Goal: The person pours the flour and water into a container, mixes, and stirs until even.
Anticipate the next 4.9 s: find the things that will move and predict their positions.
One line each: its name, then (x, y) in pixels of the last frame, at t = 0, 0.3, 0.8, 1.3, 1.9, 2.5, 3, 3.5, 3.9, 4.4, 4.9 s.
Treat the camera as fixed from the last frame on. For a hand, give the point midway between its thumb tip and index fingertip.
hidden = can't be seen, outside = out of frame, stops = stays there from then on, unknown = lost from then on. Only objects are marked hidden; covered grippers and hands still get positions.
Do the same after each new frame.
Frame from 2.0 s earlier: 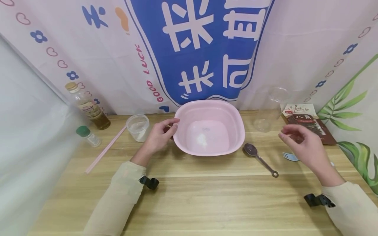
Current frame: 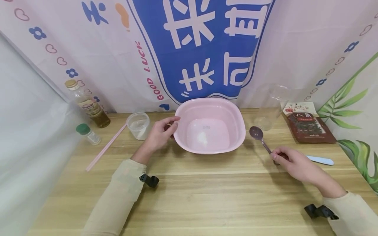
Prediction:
dark brown long-handled spoon: (264, 144) (260, 129) (231, 129) (215, 138) (216, 123) (212, 139) (219, 125) (211, 138) (218, 125) (211, 136) (212, 125)
right hand: (266, 156) (263, 144) (240, 128) (216, 133) (216, 123) (214, 134) (218, 124) (212, 135) (216, 125) (211, 133) (212, 124)

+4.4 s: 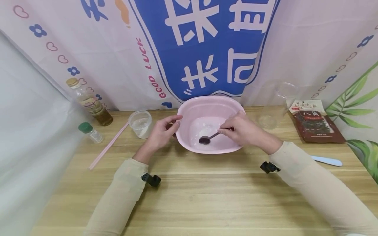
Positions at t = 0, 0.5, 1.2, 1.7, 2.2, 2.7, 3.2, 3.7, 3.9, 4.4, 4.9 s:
dark brown long-handled spoon: (214, 136) (215, 124) (212, 134) (222, 124) (219, 137) (213, 133) (219, 130) (214, 134) (219, 127) (215, 138) (221, 126)
right hand: (214, 132) (215, 123) (213, 135) (220, 125) (221, 135) (214, 133) (220, 129) (214, 133) (219, 127) (217, 134) (221, 125)

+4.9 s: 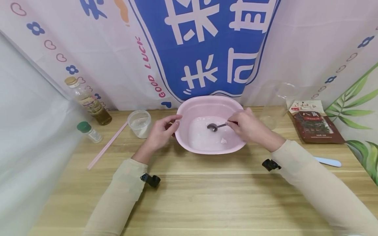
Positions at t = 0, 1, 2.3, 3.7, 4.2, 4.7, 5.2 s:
dark brown long-handled spoon: (221, 126) (213, 136) (221, 122) (225, 123) (211, 137) (230, 121) (221, 123)
right hand: (221, 126) (216, 133) (221, 121) (227, 121) (213, 133) (229, 118) (222, 121)

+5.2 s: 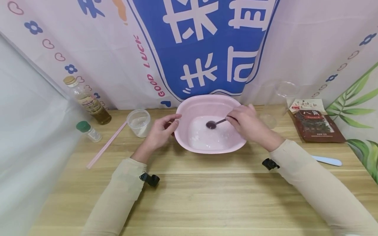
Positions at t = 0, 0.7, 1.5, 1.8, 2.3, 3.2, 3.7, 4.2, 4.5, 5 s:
dark brown long-handled spoon: (220, 122) (215, 124) (224, 119) (217, 133) (222, 121) (218, 131) (226, 118) (211, 127) (227, 116) (224, 131)

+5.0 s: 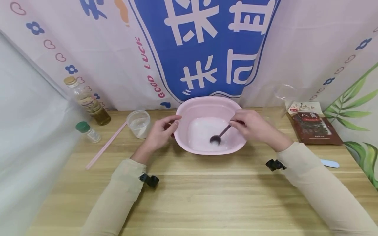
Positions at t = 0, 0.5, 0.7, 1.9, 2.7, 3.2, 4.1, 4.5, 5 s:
dark brown long-handled spoon: (223, 132) (229, 120) (229, 126) (213, 129) (211, 133) (227, 118) (216, 131) (229, 121) (217, 126)
right hand: (225, 124) (227, 117) (228, 120) (215, 125) (215, 128) (226, 117) (218, 125) (231, 118) (222, 121)

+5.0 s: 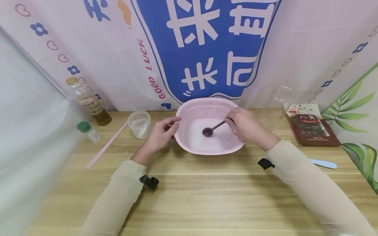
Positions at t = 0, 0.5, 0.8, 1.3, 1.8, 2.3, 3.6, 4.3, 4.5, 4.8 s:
dark brown long-handled spoon: (217, 127) (214, 131) (223, 120) (213, 127) (217, 131) (223, 124) (223, 125) (224, 125) (219, 132) (219, 123)

